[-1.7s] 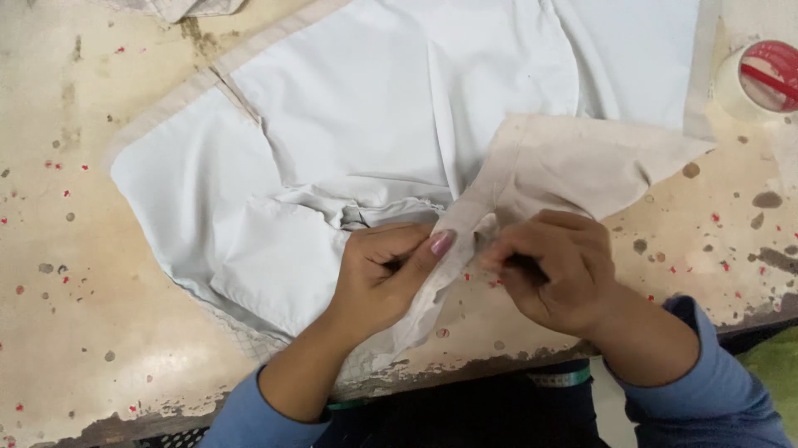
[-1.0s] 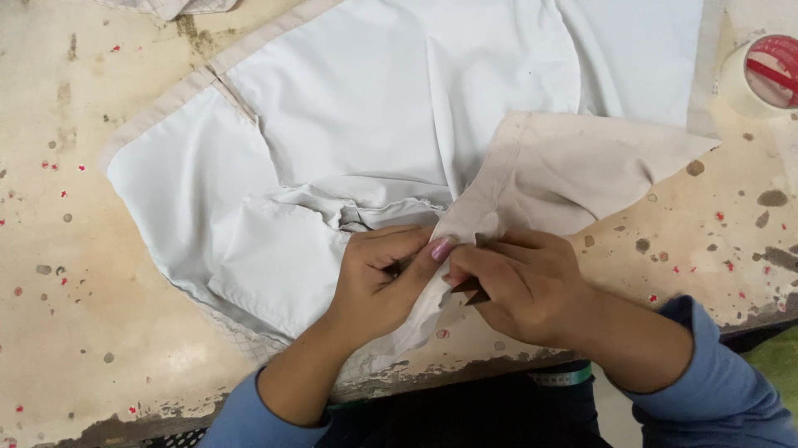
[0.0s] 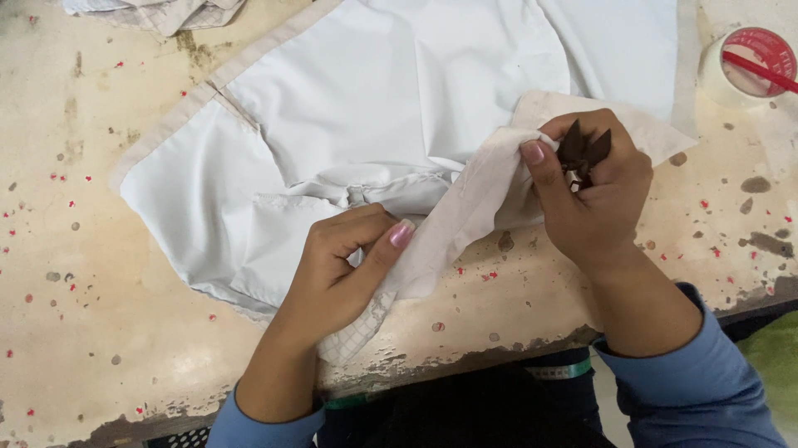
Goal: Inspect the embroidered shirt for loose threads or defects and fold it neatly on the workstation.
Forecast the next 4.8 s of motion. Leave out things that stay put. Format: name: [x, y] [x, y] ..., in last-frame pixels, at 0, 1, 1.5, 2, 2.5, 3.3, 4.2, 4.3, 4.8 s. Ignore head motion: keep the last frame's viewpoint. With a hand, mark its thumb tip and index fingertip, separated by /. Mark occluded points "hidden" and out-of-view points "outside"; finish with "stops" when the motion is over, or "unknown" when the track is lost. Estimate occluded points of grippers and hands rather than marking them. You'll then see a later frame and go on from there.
dark red thread snips: [580, 156] [488, 277] hidden hidden hidden hidden hidden hidden hidden
left hand: [405, 227]/[372, 267] [417, 230]/[402, 268] [416, 230]/[372, 273] [415, 234]/[418, 259] [417, 234]/[409, 274] [422, 235]/[431, 255] [417, 232]/[410, 274] stops
right hand: [535, 140]/[547, 148] [459, 266]/[444, 259] [453, 268]/[435, 248] [453, 266]/[439, 252] [451, 265]/[442, 253] [448, 258]/[432, 253] [441, 291]/[419, 272] stops

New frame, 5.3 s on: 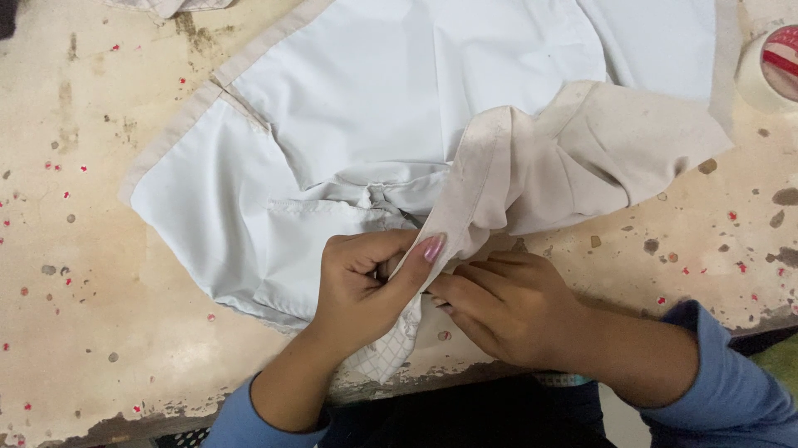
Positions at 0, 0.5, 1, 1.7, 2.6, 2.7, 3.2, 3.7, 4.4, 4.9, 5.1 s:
left hand: [435, 241]/[429, 278] [440, 237]/[416, 286] [434, 236]/[443, 255] [435, 235]/[447, 260] [442, 240]/[449, 261] [437, 231]/[421, 271] [436, 236]/[447, 252] [438, 238]/[450, 258] [451, 243]/[459, 258] [444, 232]/[442, 258] [439, 234]/[444, 270]
right hand: [443, 304]/[433, 285] [440, 300]/[448, 297] [470, 273]/[448, 271] [463, 270]/[448, 274] [459, 281]/[455, 283] [438, 325]/[441, 317] [458, 283]/[443, 279] [458, 281]/[446, 280] [459, 285]/[452, 286] [439, 356]/[447, 348] [450, 294]/[467, 279]

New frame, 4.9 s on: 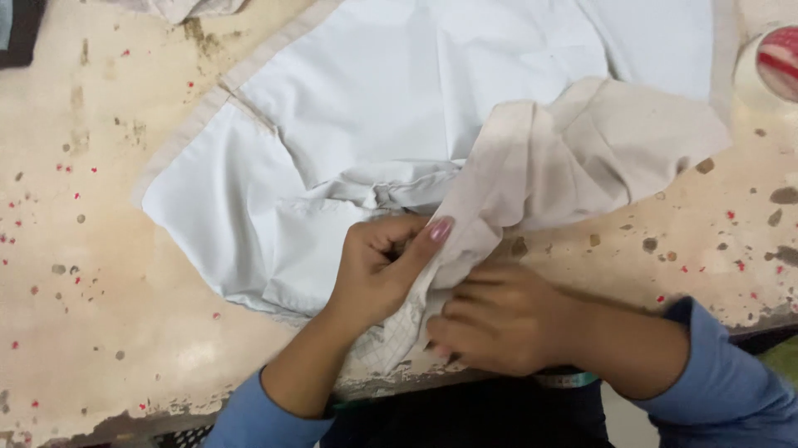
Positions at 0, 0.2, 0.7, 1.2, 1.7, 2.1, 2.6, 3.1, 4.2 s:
left hand: [442, 223]/[441, 250] [437, 225]/[442, 262] [448, 233]/[461, 246] [433, 223]/[450, 234] [435, 224]/[450, 230] [441, 228]/[452, 233] [441, 227]/[452, 236] [444, 230]/[453, 236] [442, 224]/[434, 253]
right hand: [437, 347]/[445, 340] [448, 285]/[465, 270] [484, 246]/[477, 241] [458, 271]/[439, 276] [457, 270]/[446, 276] [456, 269]/[449, 277] [447, 291]/[442, 295] [455, 272]/[449, 279] [429, 337]/[432, 327]

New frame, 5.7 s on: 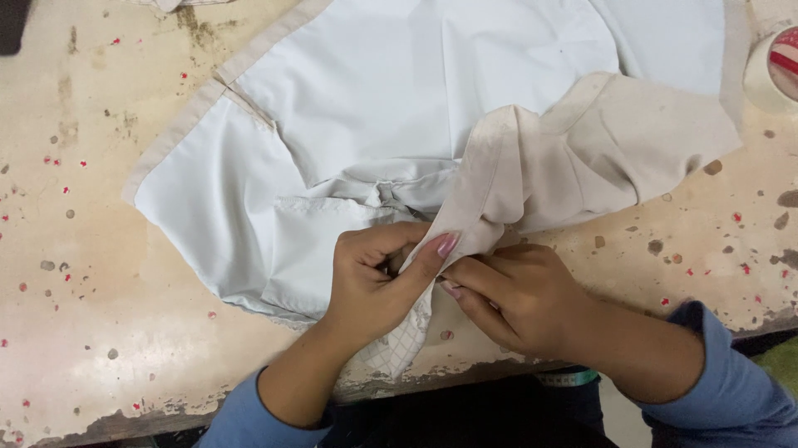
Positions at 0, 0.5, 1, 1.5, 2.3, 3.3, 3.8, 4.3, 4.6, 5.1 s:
cream embroidered shirt: [430, 152] [432, 150] [431, 149] [451, 135] [343, 189] [303, 224] [320, 35] [330, 78] [435, 177] [444, 194]
dark red thread snips: hidden hidden [475, 300] outside [797, 176] stops
left hand: [455, 237]/[459, 238] [439, 223]/[452, 228] [445, 230]/[459, 229] [457, 240]/[463, 227] [288, 298]/[284, 270] [181, 302]/[161, 343] outside outside [207, 313]/[216, 274] [258, 260]/[248, 229]
right hand: [455, 280]/[451, 288] [460, 324]/[466, 330] [467, 310]/[459, 306] outside [631, 240]/[623, 208] [503, 231]/[499, 220] unknown

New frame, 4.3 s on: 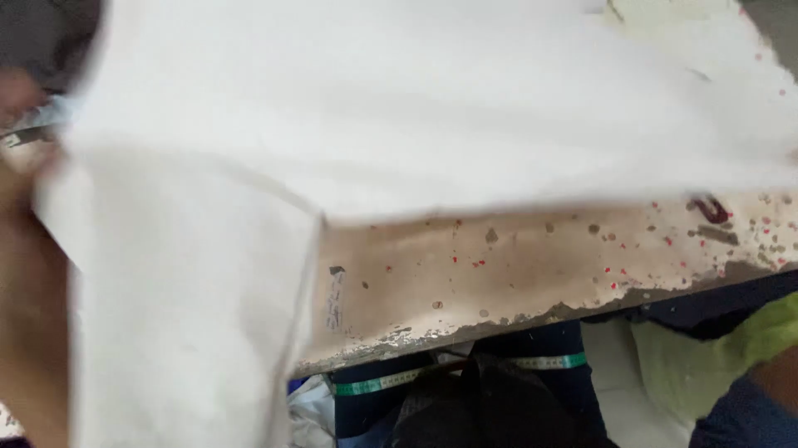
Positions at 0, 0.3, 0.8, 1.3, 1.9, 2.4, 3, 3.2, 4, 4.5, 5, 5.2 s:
cream embroidered shirt: [349, 124] [421, 199] [427, 213] [428, 216] [427, 214] [447, 238] [428, 216] [447, 230] [426, 233] [421, 228] stops
left hand: [101, 164]/[101, 162] [257, 302]/[264, 278] [295, 265]/[288, 244] [318, 267]/[306, 233] [281, 149]/[266, 144] [373, 292]/[361, 250] [223, 227]/[241, 218] [267, 282]/[288, 272] [298, 225]/[279, 188] [291, 293]/[267, 281] [271, 289]/[264, 282] [269, 289]/[261, 281]
right hand: [722, 254]/[698, 241] [650, 319]/[624, 301] [569, 233]/[570, 194] [559, 234]/[566, 188] [552, 243]/[557, 192] [513, 163]/[486, 155] [590, 21]/outside [589, 175]/[575, 169] [477, 160]/[471, 115] [329, 282]/[303, 272] [332, 284]/[298, 276] [331, 287]/[295, 276]

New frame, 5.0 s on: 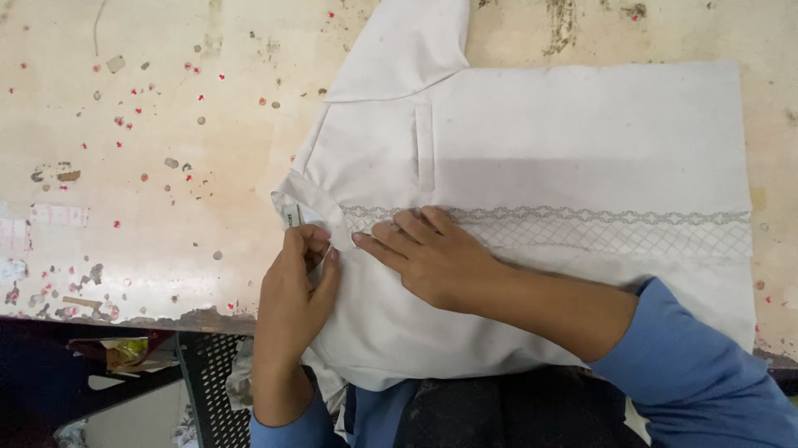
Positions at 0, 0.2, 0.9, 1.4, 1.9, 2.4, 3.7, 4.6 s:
cream embroidered shirt: [517, 218] [518, 217] [505, 219] [505, 219] [525, 230] [528, 240] [514, 232] [519, 263]
left hand: [333, 254]/[325, 241] [330, 252]/[322, 240] [382, 278]/[373, 237] [359, 283]/[379, 240] [357, 278]/[371, 243] [378, 287]/[390, 249] [495, 320]/[478, 236] [305, 369]/[312, 367]
right hand: [402, 260]/[364, 241] [399, 262]/[360, 239] [559, 255]/[515, 229] outside [791, 264]/outside [767, 274]/[778, 267] [477, 106]/[451, 76] [460, 123]/[428, 95]

